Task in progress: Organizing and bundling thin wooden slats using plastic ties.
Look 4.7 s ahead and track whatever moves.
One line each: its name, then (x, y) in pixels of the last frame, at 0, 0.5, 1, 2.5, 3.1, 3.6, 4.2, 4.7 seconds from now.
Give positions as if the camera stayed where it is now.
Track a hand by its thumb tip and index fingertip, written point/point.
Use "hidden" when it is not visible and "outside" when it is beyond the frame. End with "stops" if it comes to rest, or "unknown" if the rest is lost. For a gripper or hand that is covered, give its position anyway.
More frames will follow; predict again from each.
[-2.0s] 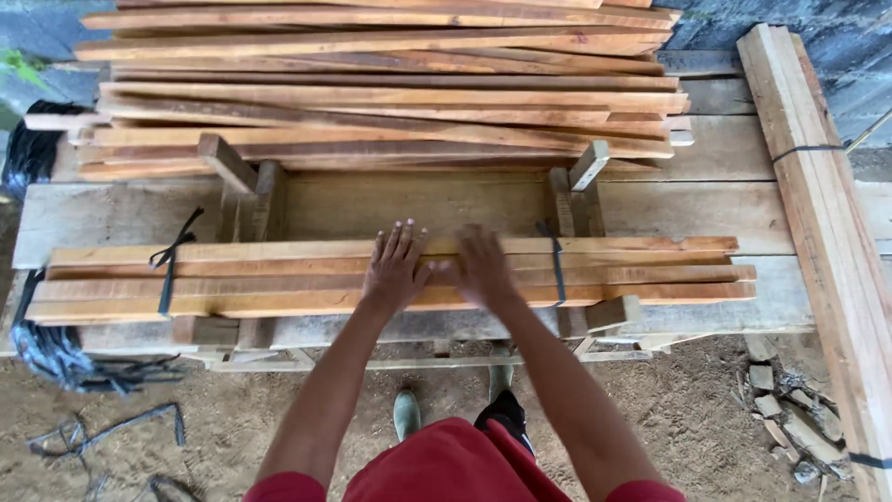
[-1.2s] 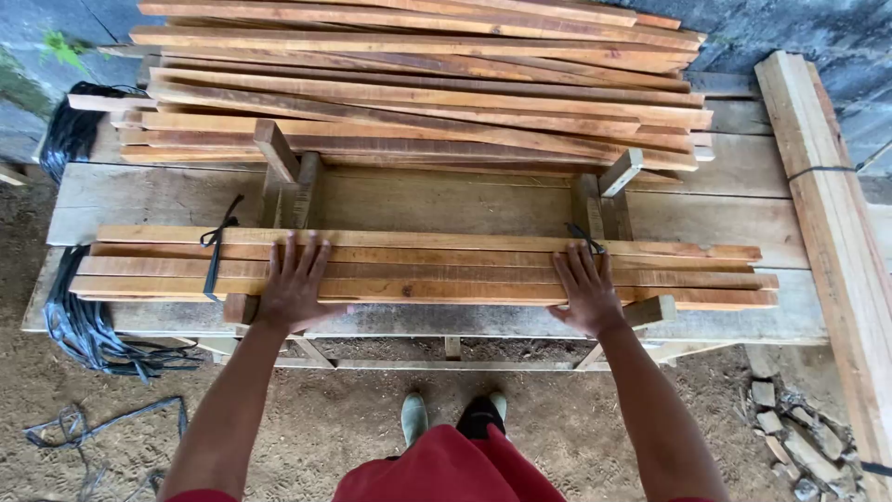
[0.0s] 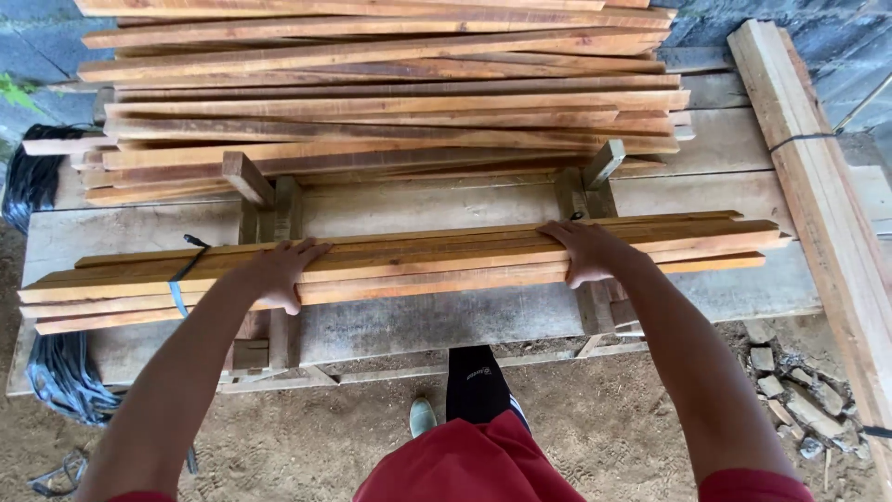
bundle of orange wooden slats tied with two black plastic ties: (415, 262) (423, 234) (411, 242) (409, 237) (421, 233) (461, 237) (488, 236) (494, 234)
left hand: (295, 313)/(328, 245) (322, 266)/(314, 212) (420, 265)/(421, 213) (341, 264)/(319, 218) (348, 263)/(325, 217) (528, 250)/(511, 207) (614, 245)/(617, 199) (613, 245)/(622, 203)
right hand: (572, 286)/(542, 229) (540, 252)/(552, 203) (444, 259)/(436, 206) (511, 250)/(527, 206) (516, 251)/(529, 203) (609, 250)/(603, 203) (706, 241)/(714, 178) (698, 238)/(715, 194)

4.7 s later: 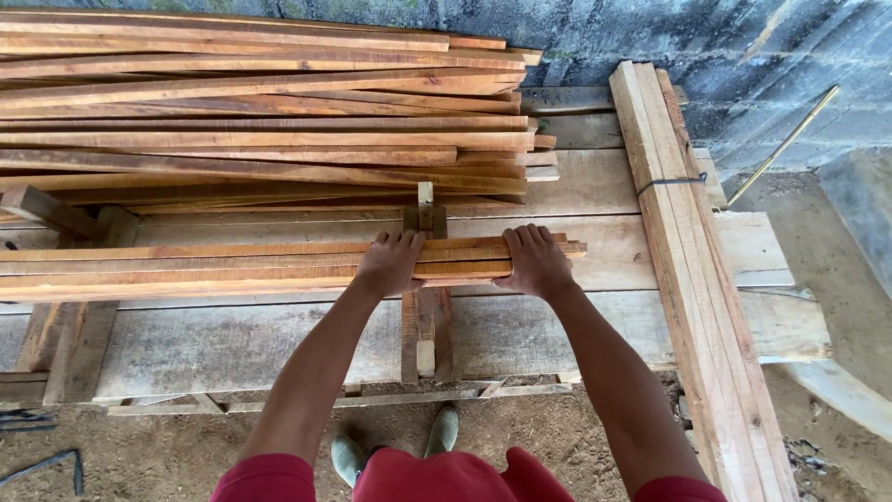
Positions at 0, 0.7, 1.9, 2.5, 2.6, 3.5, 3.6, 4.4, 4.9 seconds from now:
bundle of orange wooden slats tied with two black plastic ties: (258, 268) (255, 268) (195, 272) (192, 265) (182, 264) (186, 268) (186, 266) (169, 271) (134, 273)
left hand: (415, 284)/(417, 241) (416, 282)/(416, 242) (240, 295)/(231, 233) (188, 289)/(172, 246) (187, 287)/(173, 247) (184, 289)/(167, 246) (182, 288)/(168, 246) (179, 292)/(168, 245) (74, 294)/(65, 241)
right hand: (500, 279)/(507, 235) (499, 284)/(504, 238) (391, 299)/(415, 234) (278, 289)/(310, 240) (272, 287)/(303, 243) (283, 285)/(298, 241) (288, 285)/(298, 240) (258, 289)/(278, 243) (119, 295)/(144, 246)

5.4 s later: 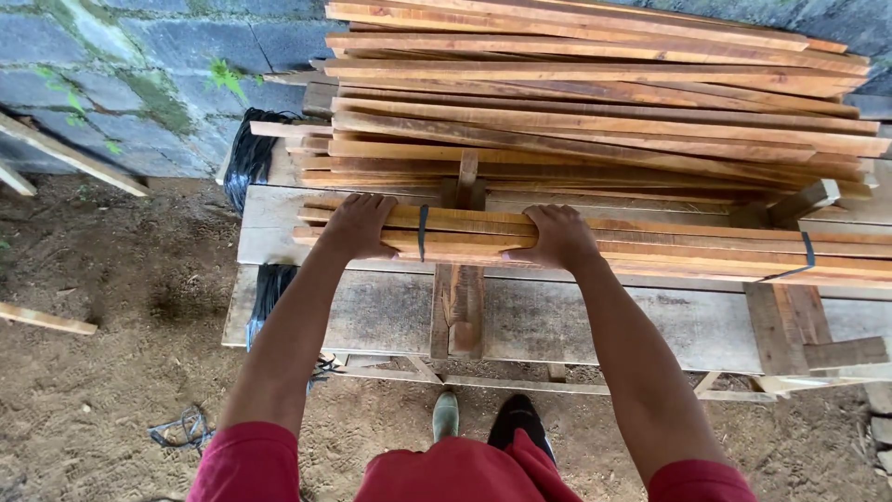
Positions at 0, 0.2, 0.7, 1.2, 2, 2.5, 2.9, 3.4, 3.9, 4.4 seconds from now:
bundle of orange wooden slats tied with two black plastic ties: (592, 244) (595, 246) (593, 249) (582, 244) (575, 241) (582, 242) (584, 243) (590, 241) (597, 243) (608, 236)
left hand: (392, 256)/(392, 203) (406, 253)/(393, 205) (398, 245)/(389, 208) (404, 249)/(388, 206) (368, 240)/(341, 205) (396, 243)/(386, 204) (420, 249)/(403, 203) (433, 245)/(410, 202) (426, 235)/(406, 206) (415, 214)/(407, 201)
right hand: (508, 259)/(528, 218) (508, 258)/(528, 217) (509, 260)/(518, 218) (416, 249)/(423, 206) (399, 249)/(420, 205) (402, 244)/(422, 203) (415, 248)/(419, 200) (544, 262)/(571, 222) (543, 259)/(571, 222) (545, 253)/(572, 216)

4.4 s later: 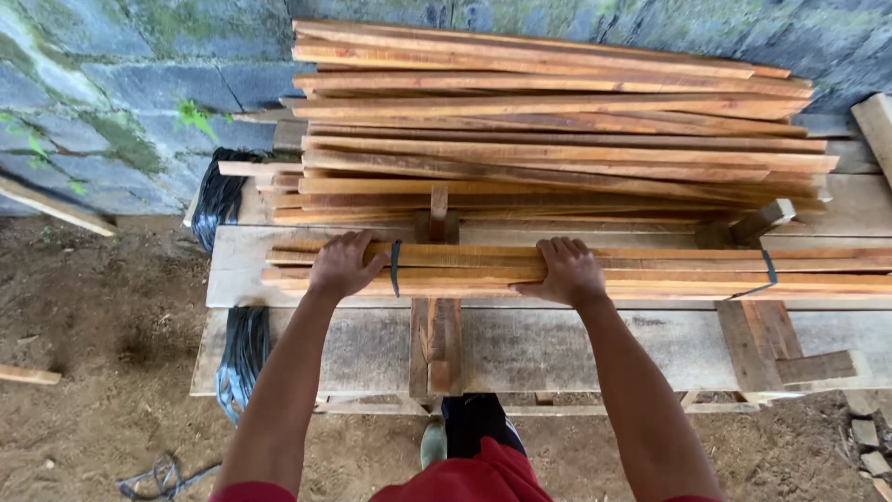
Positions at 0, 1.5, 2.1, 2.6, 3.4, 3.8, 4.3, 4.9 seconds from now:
bundle of orange wooden slats tied with two black plastic ties: (574, 272) (585, 282) (591, 281) (593, 279) (597, 304) (598, 325) (594, 268) (594, 265)
left hand: (384, 261)/(376, 248) (533, 303)/(506, 254) (554, 302)/(531, 258) (560, 304)/(558, 240) (562, 329)/(534, 289) (565, 350)/(538, 309) (553, 270)/(535, 234) (542, 264)/(520, 235)
right hand: (516, 292)/(539, 254) (578, 301)/(565, 250) (679, 302)/(693, 257) (681, 304)/(689, 259) (687, 320)/(699, 287) (694, 352)/(703, 307) (672, 274)/(677, 239) (670, 268)/(682, 239)

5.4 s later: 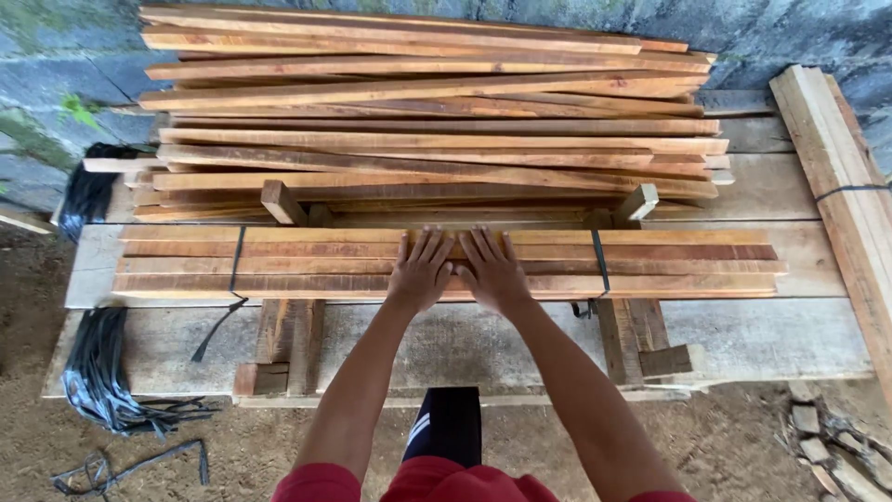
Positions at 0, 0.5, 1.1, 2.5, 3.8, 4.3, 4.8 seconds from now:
left hand: (446, 266)/(449, 236) (366, 261)/(358, 232) (366, 262)/(358, 232) (369, 264)/(361, 230) (344, 299)/(364, 246) (347, 311)/(364, 246) (347, 316)/(364, 248)
right hand: (460, 271)/(461, 236) (540, 260)/(550, 231) (550, 265)/(552, 238) (546, 255)/(553, 226) (549, 296)/(541, 244) stops

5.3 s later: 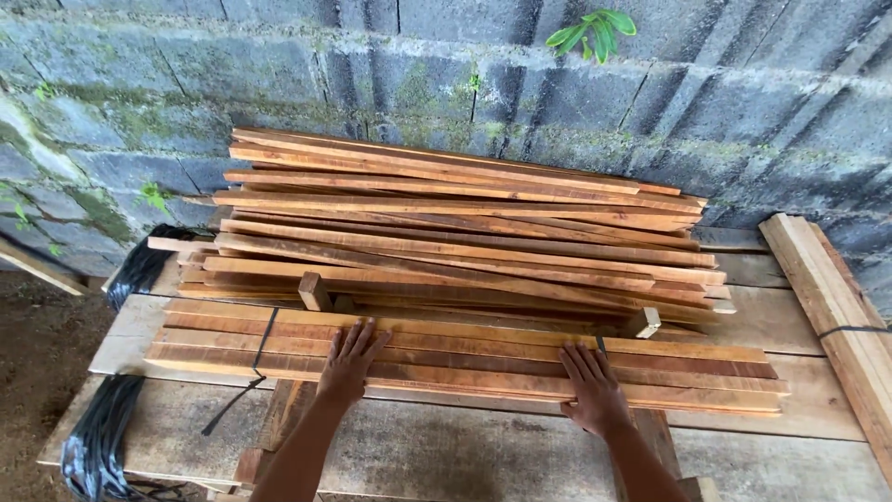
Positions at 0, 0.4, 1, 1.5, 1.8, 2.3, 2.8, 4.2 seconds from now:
left hand: (352, 375)/(387, 331) (349, 373)/(396, 343) (346, 374)/(394, 336) (346, 372)/(394, 335) (352, 368)/(395, 332) (366, 380)/(398, 339) (371, 420)/(390, 357) (369, 440)/(388, 363)
right hand: (563, 404)/(563, 349) (559, 400)/(564, 351) (552, 400)/(564, 357) (548, 397)/(562, 356) (551, 395)/(564, 358) (555, 393)/(563, 354) (557, 423)/(572, 366) (556, 425)/(571, 366)

